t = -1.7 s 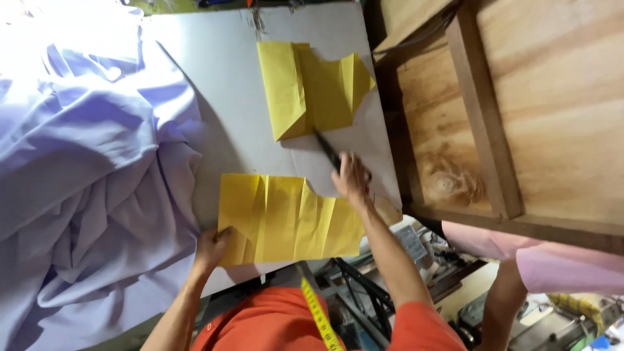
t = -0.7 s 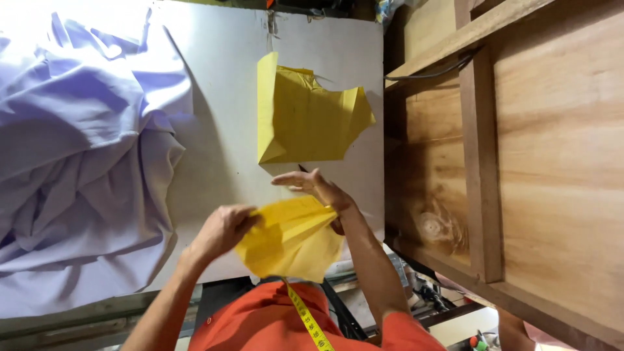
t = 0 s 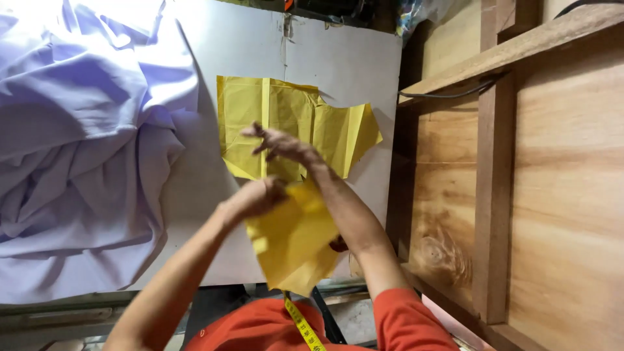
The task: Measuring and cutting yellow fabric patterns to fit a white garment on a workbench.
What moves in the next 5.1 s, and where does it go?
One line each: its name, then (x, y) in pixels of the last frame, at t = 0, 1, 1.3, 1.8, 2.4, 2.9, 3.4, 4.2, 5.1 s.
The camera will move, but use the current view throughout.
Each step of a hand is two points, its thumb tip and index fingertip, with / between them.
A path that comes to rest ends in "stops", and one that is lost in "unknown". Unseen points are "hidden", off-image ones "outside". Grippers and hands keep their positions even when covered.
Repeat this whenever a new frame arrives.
yellow paper pattern piece: (294, 239) (288, 118) (288, 118) (292, 100) (289, 94) (280, 17) hidden hidden hidden
yellow paper pattern piece with pointed end: (294, 125) (294, 125) (334, 146) (327, 148) (307, 143) (307, 143) (307, 143) (301, 94) (256, 122)
large lavender-white fabric: (88, 151) (88, 151) (88, 151) (88, 151) (88, 151) (88, 151) (88, 151) (88, 151) (43, 192)
left hand: (276, 199)/(279, 197) (238, 126)/(238, 128) (234, 130)/(234, 128) (244, 101)/(242, 100) (266, 119)/(265, 126) (245, 147)/(240, 133) (246, 148)/(240, 132) (199, 128)/(190, 96) (149, 248)/(144, 247)
right hand: (253, 123)/(242, 130) (340, 151)/(348, 145) (354, 144)/(380, 134) (367, 138)/(383, 132) (305, 114)/(311, 117) (349, 36)/(343, 27) outside (297, 124)/(312, 93) (143, 252)/(140, 248)

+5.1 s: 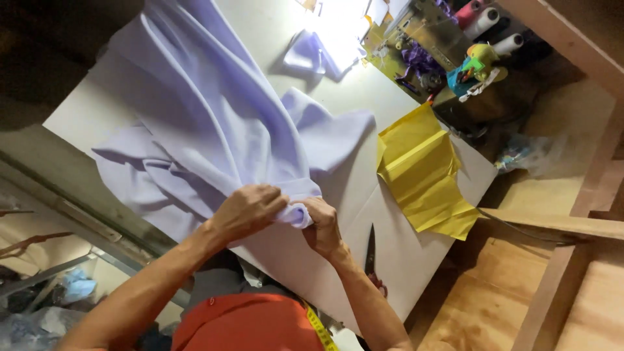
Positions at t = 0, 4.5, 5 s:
large lavender-white fabric: (219, 132) (194, 61) (315, 76)
right hand: (285, 211)/(285, 207) (382, 147)/(343, 137) (427, 303)/(426, 299)

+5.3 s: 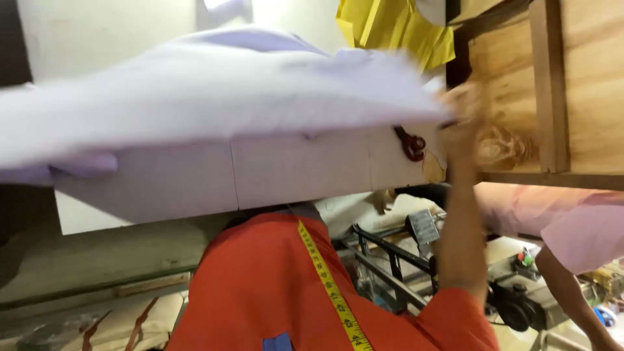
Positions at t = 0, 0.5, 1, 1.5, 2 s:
large lavender-white fabric: (224, 98) (221, 132) (227, 124) (235, 123) (259, 109)
right hand: (455, 96)/(450, 98) (374, 167)/(367, 163) (345, 124)/(351, 109) (346, 78)/(358, 47) (417, 7)/(411, 6)

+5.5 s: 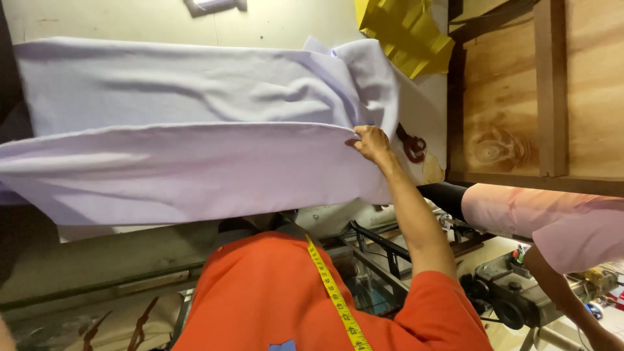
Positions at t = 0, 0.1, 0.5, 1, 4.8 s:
large lavender-white fabric: (210, 132) (209, 131) (225, 137) (225, 133) (233, 128)
right hand: (345, 144)/(354, 140) (346, 141)/(351, 134) (342, 89)/(344, 75) (323, 65)/(318, 41) (349, 127)/(353, 104)

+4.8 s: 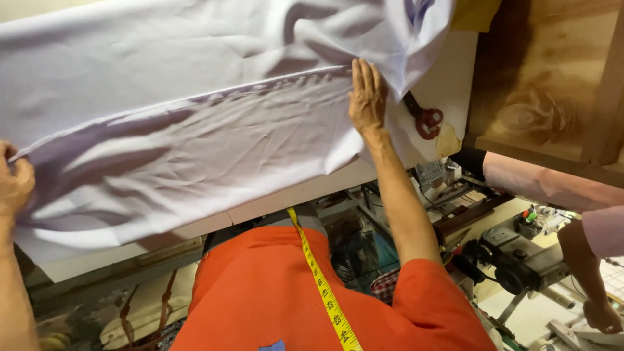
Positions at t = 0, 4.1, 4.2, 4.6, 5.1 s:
red-handled scissors: (420, 114) (417, 108) (418, 107) (412, 134) (404, 183)
large lavender-white fabric: (205, 112) (204, 95) stops
right hand: (352, 90)/(356, 61) (417, 113)/(429, 97) (422, 118)/(433, 96) (406, 156)/(413, 149) (391, 198)/(384, 186)

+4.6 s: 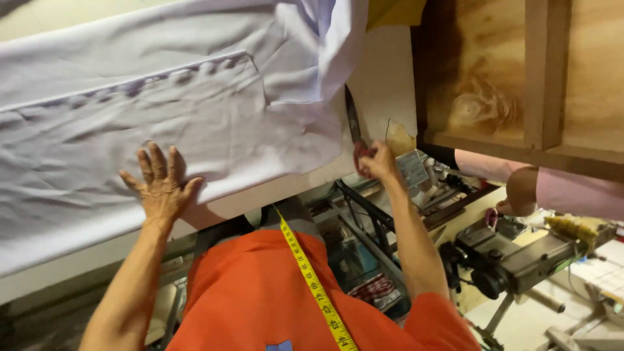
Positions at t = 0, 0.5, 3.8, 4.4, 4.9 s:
red-handled scissors: (358, 139) (352, 190) (379, 128) stops
large lavender-white fabric: (171, 117) (171, 117) hidden (203, 106) (210, 116)
left hand: (199, 184)/(175, 151) (268, 169)/(254, 142) (254, 141)/(229, 110) stops
right hand: (359, 162)/(366, 155) (343, 206)/(339, 194) unknown

